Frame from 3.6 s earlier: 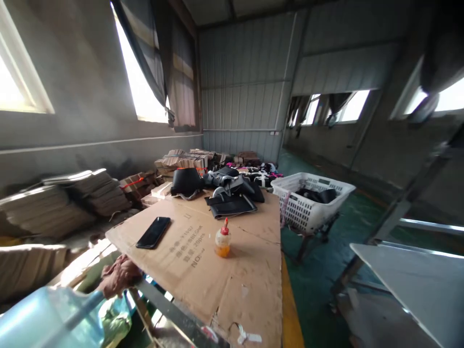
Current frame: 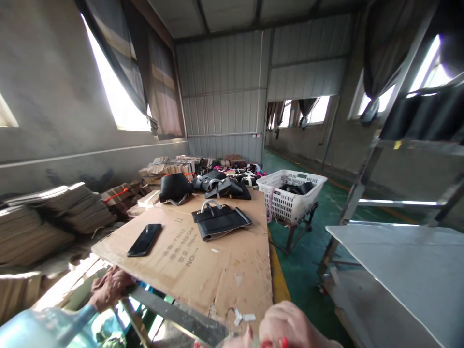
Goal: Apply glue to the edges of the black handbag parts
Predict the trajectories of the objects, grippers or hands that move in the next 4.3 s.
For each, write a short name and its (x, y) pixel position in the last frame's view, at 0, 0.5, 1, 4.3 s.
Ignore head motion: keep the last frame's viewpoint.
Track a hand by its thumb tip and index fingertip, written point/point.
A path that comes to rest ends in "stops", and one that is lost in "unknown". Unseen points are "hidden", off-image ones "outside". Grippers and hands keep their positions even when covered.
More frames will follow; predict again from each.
small translucent glue squeeze bottle: hidden (250, 322) outside (203, 272)
red pointed nozzle cap: hidden (262, 307) (268, 298) (241, 284)
right hand: (257, 344)/outside (249, 306)/(262, 313) (263, 335)/(255, 301) (294, 321)/(290, 300)

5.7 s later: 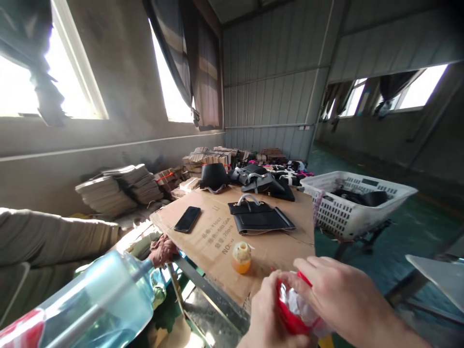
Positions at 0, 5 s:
small translucent glue squeeze bottle: (241, 258) (289, 312)
large red-labeled bottle of amber glue with white wrap: (301, 311) outside
round red screw cap: (304, 279) (281, 252)
left hand: (312, 343)/(287, 277) (301, 340)/(288, 298)
right hand: (290, 272)/(303, 287) outside/(410, 325)

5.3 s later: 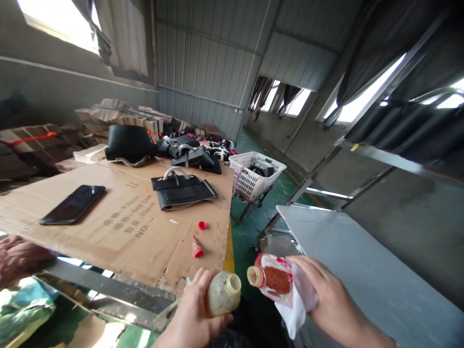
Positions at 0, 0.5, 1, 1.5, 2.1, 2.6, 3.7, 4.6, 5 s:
small translucent glue squeeze bottle: (222, 294) (236, 298) (238, 298) (237, 295) (240, 295) (242, 295) stops
large red-labeled bottle of amber glue with white wrap: (284, 281) (296, 284) (299, 278) (301, 272) (307, 266) (309, 264) stops
left hand: (225, 318)/(223, 279) (237, 331)/(235, 286) (240, 331)/(235, 285) (240, 331)/(235, 287) (244, 331)/(238, 285) (247, 333)/(239, 285) (249, 335)/(240, 287) stops
right hand: (301, 281)/(286, 261) (313, 282)/(299, 265) (317, 280)/(298, 262) (318, 274)/(297, 257) (326, 270)/(303, 253) (330, 265)/(303, 251) (328, 265)/(303, 253) stops

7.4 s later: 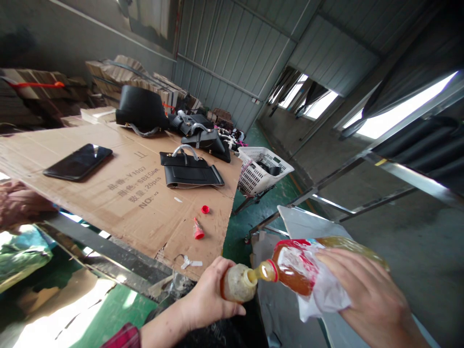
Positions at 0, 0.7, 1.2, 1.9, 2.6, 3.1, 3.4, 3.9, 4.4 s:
large red-labeled bottle of amber glue with white wrap: (316, 270) (310, 273) (308, 273) (309, 274) (306, 277) (303, 280) (306, 280) (306, 278) (291, 279)
right hand: (335, 273)/(315, 259) (331, 278)/(311, 262) (329, 279)/(309, 262) (331, 280)/(311, 263) (325, 282)/(310, 267) (317, 285)/(306, 270) (322, 285)/(308, 272) (324, 284)/(309, 270) (303, 285)/(299, 268)

